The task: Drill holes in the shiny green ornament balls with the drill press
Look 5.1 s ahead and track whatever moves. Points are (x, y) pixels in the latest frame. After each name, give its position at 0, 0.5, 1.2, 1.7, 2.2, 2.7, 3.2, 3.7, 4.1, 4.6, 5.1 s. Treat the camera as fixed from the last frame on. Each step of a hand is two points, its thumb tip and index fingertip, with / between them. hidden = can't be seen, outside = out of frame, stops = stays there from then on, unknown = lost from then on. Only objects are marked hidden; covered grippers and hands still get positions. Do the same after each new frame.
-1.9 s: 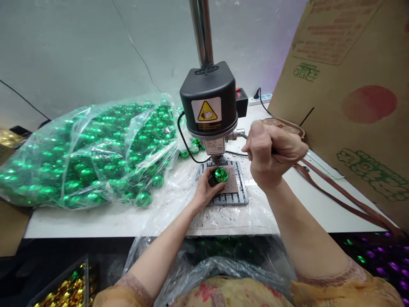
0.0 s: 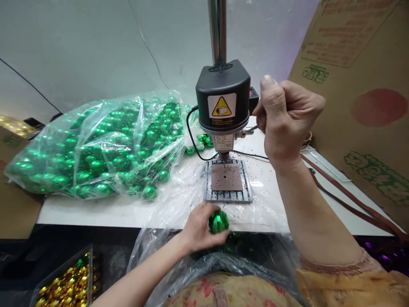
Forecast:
drill press feed lever: (255, 128) (252, 126) (252, 124) (254, 127) (256, 124) (256, 125) (256, 128) (256, 134) (256, 137) (254, 138) (253, 124)
shiny green ornament ball: (190, 150) (190, 150) (188, 153) (208, 172) (218, 167) (225, 171) (226, 171) (226, 171) (226, 171) (226, 172) (219, 179)
left hand: (226, 229)/(220, 212) (190, 178)/(195, 176) (193, 154)/(193, 149) (208, 170)/(208, 162) (220, 172)/(215, 159) (228, 178)/(222, 165) (230, 179)/(223, 165) (231, 179)/(223, 166) (231, 178)/(223, 166) (231, 178)/(223, 167) (227, 184)/(216, 175)
right hand: (265, 78)/(255, 118) (264, 85)/(253, 121) (263, 87)/(254, 122) (263, 85)/(254, 121) (264, 84)/(256, 123) (264, 85)/(256, 123) (267, 107)/(256, 141) (263, 129)/(262, 157) (259, 139)/(264, 163) (254, 150)/(263, 171) (261, 73)/(255, 113)

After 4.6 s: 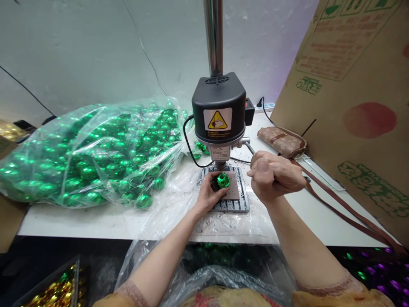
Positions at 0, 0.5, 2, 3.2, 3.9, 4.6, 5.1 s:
drill press feed lever: (252, 150) (250, 138) (249, 138) (257, 142) (255, 149) stops
shiny green ornament ball: (223, 181) (216, 188) hidden hidden hidden hidden hidden
shiny green ornament ball: (197, 153) (197, 153) (177, 173) (223, 179) stops
left hand: (228, 187)/(221, 175) (224, 193)/(214, 183) (176, 170)/(179, 165) (226, 186)/(220, 172) stops
right hand: (251, 162)/(261, 184) (258, 90)/(252, 127) (262, 95)/(250, 129) (263, 95)/(255, 131) (265, 138)/(261, 169) (257, 157)/(262, 178) (258, 142)/(260, 169)

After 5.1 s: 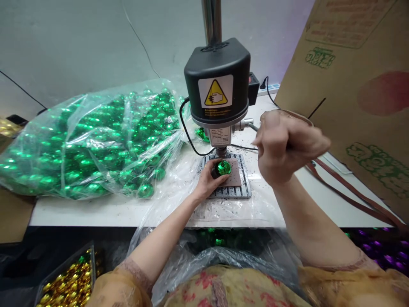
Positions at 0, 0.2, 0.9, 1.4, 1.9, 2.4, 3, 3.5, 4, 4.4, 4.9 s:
drill press feed lever: (256, 129) (256, 121) (249, 120) (248, 116) (252, 118) (258, 120) (260, 119) (259, 122) (257, 129) stops
shiny green ornament ball: (224, 168) (215, 184) hidden hidden hidden hidden hidden hidden hidden hidden hidden
shiny green ornament ball: hidden hidden hidden hidden hidden (212, 166) (221, 166) stops
left hand: (229, 174)/(222, 160) (223, 188)/(214, 178) (189, 158)/(196, 156) unknown
right hand: (263, 119)/(263, 151) (271, 58)/(257, 109) (272, 73)/(257, 117) (271, 69)/(255, 116) (272, 74)/(256, 118) (276, 73)/(257, 119) (277, 69)/(259, 120) (276, 95)/(259, 135) (264, 128)/(266, 156) (260, 134)/(266, 160) (259, 132)/(265, 159)

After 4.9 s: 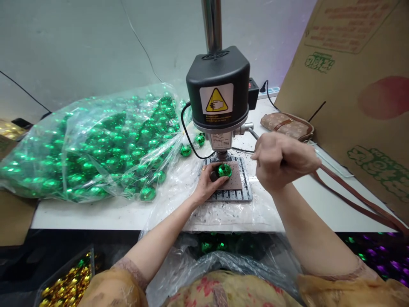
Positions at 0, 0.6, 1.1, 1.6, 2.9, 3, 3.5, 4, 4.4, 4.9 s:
drill press feed lever: (256, 136) (253, 126) (252, 125) (253, 124) (257, 128) (259, 132) (257, 134) (256, 138) (256, 139) (254, 126)
shiny green ornament ball: (225, 171) (206, 253) hidden hidden hidden hidden hidden hidden hidden hidden
shiny green ornament ball: (185, 150) (185, 150) (182, 150) (195, 169) (225, 171) (224, 172) (225, 171) (224, 172) (224, 173) (210, 245)
left hand: (227, 176)/(221, 164) (208, 274)/(210, 255) (186, 155)/(192, 151) (194, 166)/(195, 158) (228, 178)/(222, 164) (228, 178)/(222, 164) (228, 178)/(222, 164) (228, 178)/(222, 164) (228, 178)/(222, 164) (219, 256)/(214, 232)
right hand: (259, 137)/(266, 164) (272, 69)/(256, 113) (272, 74)/(256, 117) (271, 72)/(258, 119) (274, 98)/(262, 138) (273, 113)/(263, 150) (265, 135)/(268, 162) (259, 143)/(265, 166) (258, 146)/(266, 170) (268, 71)/(257, 114)

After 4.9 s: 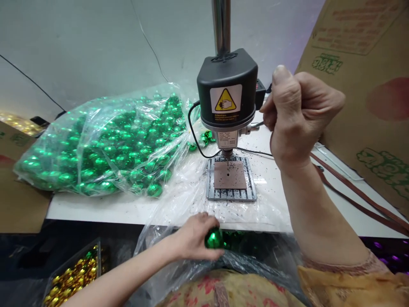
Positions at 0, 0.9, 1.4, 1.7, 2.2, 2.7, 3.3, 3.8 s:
drill press feed lever: (261, 124) (258, 121) (261, 123) (265, 123) (266, 123) (266, 126) (262, 133) (261, 135)
shiny green ornament ball: (192, 146) (192, 145) (206, 170) (221, 167) (230, 166) stops
left hand: (222, 251)/(218, 229) (195, 151)/(197, 144) (204, 168)/(207, 160) (221, 173)/(216, 159) (230, 174)/(224, 160) (233, 177)/(227, 162) stops
right hand: (276, 71)/(263, 113) (279, 77)/(265, 117) (280, 77)/(265, 120) (280, 75)/(267, 120) (284, 76)/(266, 119) (281, 99)/(266, 138) (273, 133)/(273, 160) (266, 143)/(269, 164)

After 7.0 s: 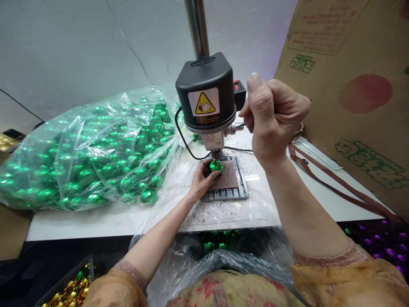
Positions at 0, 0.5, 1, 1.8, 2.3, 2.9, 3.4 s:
drill press feed lever: (243, 125) (243, 124) (242, 132) (243, 135) (241, 126) (239, 125) (236, 120)
shiny green ornament ball: (216, 166) (220, 170) (218, 170) (216, 171) (214, 175) (203, 256) hidden
left hand: (219, 171)/(213, 160) (225, 178)/(218, 164) (226, 177)/(219, 165) (226, 178)/(218, 164) (224, 177)/(216, 166) (208, 277)/(225, 264) unknown
right hand: (251, 75)/(245, 118) (249, 74)/(244, 118) (255, 118)/(252, 150) (250, 143)/(254, 163) (245, 66)/(242, 113) (244, 64)/(241, 107) (249, 69)/(237, 110)

